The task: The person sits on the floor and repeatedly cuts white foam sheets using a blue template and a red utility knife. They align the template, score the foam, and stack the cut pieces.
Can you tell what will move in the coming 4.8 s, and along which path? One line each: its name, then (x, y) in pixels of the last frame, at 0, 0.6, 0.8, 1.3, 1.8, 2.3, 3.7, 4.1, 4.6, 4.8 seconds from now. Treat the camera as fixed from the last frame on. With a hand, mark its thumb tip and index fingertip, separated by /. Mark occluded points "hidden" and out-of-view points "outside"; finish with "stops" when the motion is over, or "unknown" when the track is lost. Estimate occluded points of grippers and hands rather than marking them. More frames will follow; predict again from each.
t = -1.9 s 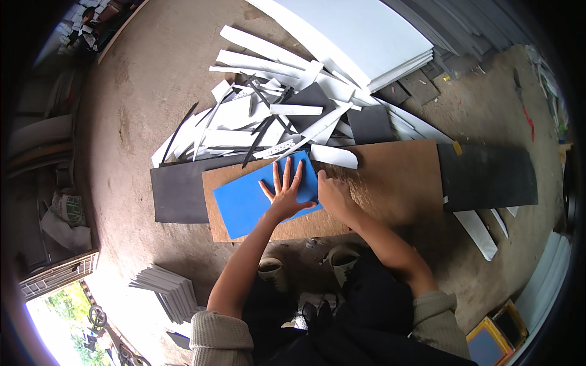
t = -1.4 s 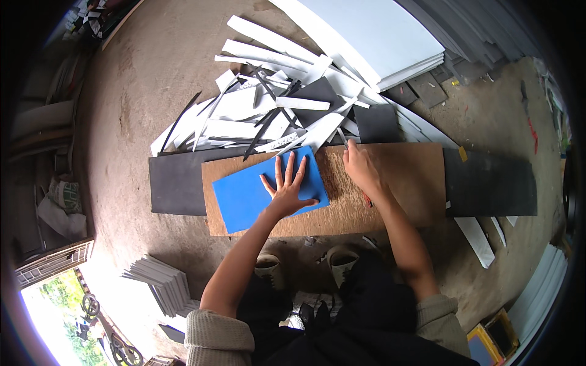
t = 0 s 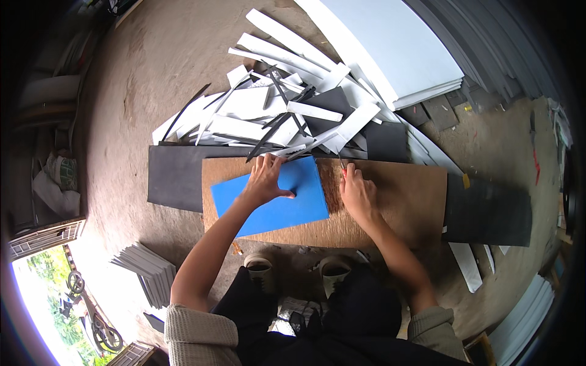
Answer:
blue rectangular template: (272, 197) (252, 187) (169, 256) (104, 266) (131, 260) (132, 252) (162, 224) (193, 208) (206, 207) (215, 206)
red utility knife: (343, 172) (351, 184) stops
white textured foam sheet: hidden hidden (200, 179) (118, 214) (141, 212) (153, 202) (227, 188) (249, 185) (251, 188) (260, 187)
left hand: (290, 199)/(283, 158) (252, 172)/(241, 141) (176, 206)/(160, 197) (166, 260)/(146, 244) (159, 242)/(139, 221) (144, 237)/(139, 220) (165, 224)/(149, 203) (193, 222)/(175, 207) (207, 222)/(188, 207) (215, 219)/(195, 205)
right hand: (343, 179)/(350, 172) (354, 163)/(353, 159) (283, 142)/(273, 151) (175, 241)/(154, 191) (185, 245)/(180, 199) (191, 230)/(192, 190) (201, 181)/(211, 154) (254, 179)/(256, 168) (257, 183)/(255, 174) (258, 181)/(257, 174)

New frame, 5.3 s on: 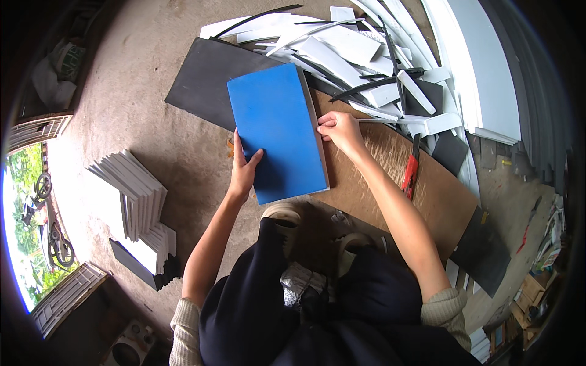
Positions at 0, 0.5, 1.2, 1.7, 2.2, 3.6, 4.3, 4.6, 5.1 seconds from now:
left hand: (261, 151)/(239, 128) (261, 152)/(240, 129) (263, 151)/(241, 128) (264, 151)/(241, 129) (265, 150)/(241, 128) (270, 173)/(245, 138) (267, 175)/(245, 140) (266, 176)/(243, 142) (254, 152)/(232, 131)
right hand: (319, 128)/(319, 123) (318, 128)/(317, 123) (318, 127)/(318, 122) (319, 128)/(318, 123) (319, 128)/(319, 122) (328, 188)/(336, 169) (328, 188)/(334, 170) (331, 185)/(334, 170) (317, 122)/(319, 114)

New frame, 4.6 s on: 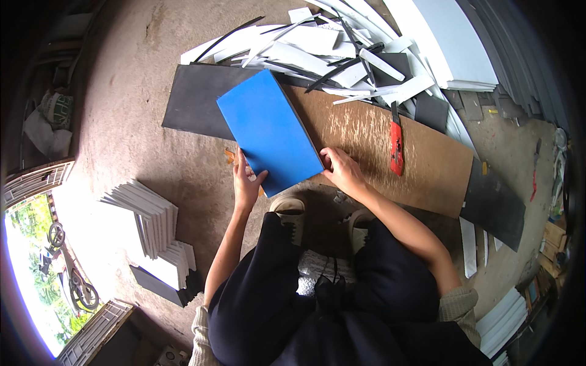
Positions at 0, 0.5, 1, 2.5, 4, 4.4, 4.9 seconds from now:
red utility knife: (396, 143) (396, 143) (396, 143) (347, 122) (342, 148) (304, 110) (355, 202)
white textured foam sheet: (300, 121) (301, 123) (299, 121) (288, 120) stops
left hand: (265, 173)/(238, 146) (250, 153)/(227, 139) (251, 153)/(229, 130) (288, 139)/(266, 90) (294, 142)/(265, 93) unknown
right hand: (326, 168)/(325, 153) (300, 114)/(301, 108) (298, 113)/(300, 112) (327, 108)/(332, 106) (315, 123)/(321, 122) (277, 89)/(284, 91) (331, 174)/(338, 171)

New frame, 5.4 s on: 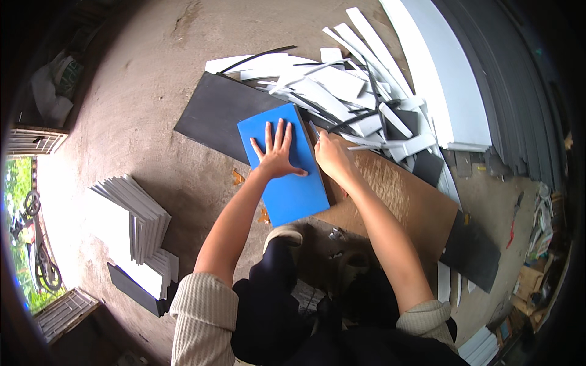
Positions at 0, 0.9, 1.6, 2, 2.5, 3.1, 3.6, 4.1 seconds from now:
red utility knife: (328, 156) (341, 235) (368, 182) (368, 182) (368, 182) (368, 182) (373, 173) (370, 164)
white textured foam sheet: hidden hidden hidden (308, 145) (305, 161) (364, 238) (309, 189) (325, 179)
thin white foam strip: hidden (312, 148) (312, 148) (308, 143) (400, 76) (475, 71) (414, 127) (368, 128)
left hand: (302, 178)/(286, 125) (303, 175)/(288, 123) (301, 176)/(283, 125) (312, 166)/(280, 122) (280, 146)/(244, 115) (335, 171)/(328, 128) (248, 164)/(236, 144) (312, 117)/(307, 102)
right hand: (317, 145)/(322, 142) (337, 234)/(342, 226) (328, 183)/(333, 176) (322, 175)/(318, 177) (383, 127)/(371, 121) (459, 122)/(449, 115) (360, 174)/(371, 159) (370, 178)/(379, 165)

